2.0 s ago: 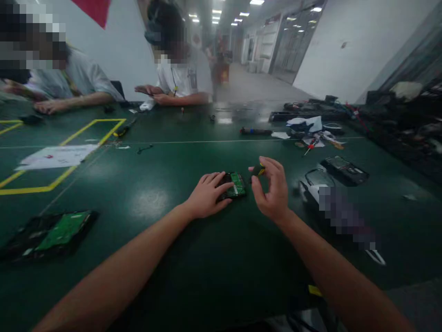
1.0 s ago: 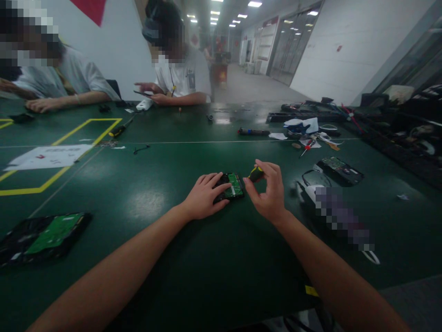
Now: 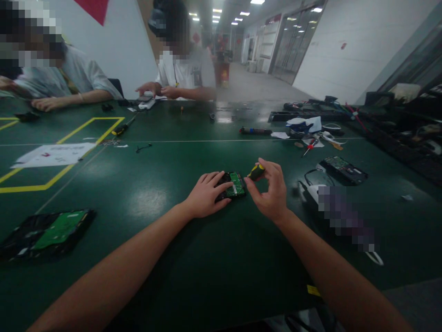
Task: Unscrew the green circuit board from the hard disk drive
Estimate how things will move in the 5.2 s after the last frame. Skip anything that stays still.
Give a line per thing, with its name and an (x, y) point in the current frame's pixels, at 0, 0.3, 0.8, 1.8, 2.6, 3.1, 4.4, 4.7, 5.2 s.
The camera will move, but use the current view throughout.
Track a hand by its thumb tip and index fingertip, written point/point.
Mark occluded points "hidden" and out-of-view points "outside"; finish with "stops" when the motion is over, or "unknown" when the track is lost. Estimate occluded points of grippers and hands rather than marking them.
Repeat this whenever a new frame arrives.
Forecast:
black and yellow screwdriver: (256, 172) (257, 173) (282, 166) hidden hidden hidden hidden hidden hidden
right hand: (251, 181)/(259, 159) (252, 182)/(260, 161) (277, 168)/(286, 151) (259, 180)/(255, 175) (258, 181)/(257, 182) (258, 182)/(258, 183) (245, 187)/(243, 189) stops

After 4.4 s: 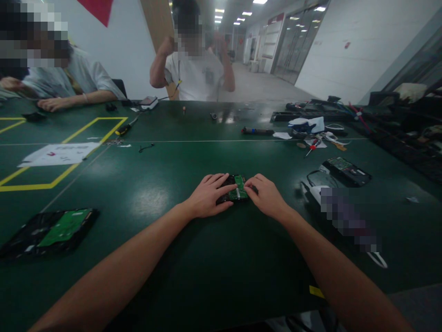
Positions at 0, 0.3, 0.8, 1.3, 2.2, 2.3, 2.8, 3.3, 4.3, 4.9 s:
black and yellow screwdriver: hidden hidden hidden hidden hidden hidden hidden (284, 173) (276, 171) (275, 169)
right hand: (247, 186)/(246, 188) (247, 187)/(245, 189) (246, 188)/(245, 190) (246, 188)/(245, 190) (246, 189)/(245, 191) (247, 189)/(245, 190) (250, 182)/(248, 186) (275, 168)/(275, 163) (269, 169)/(271, 153) (268, 169)/(274, 153)

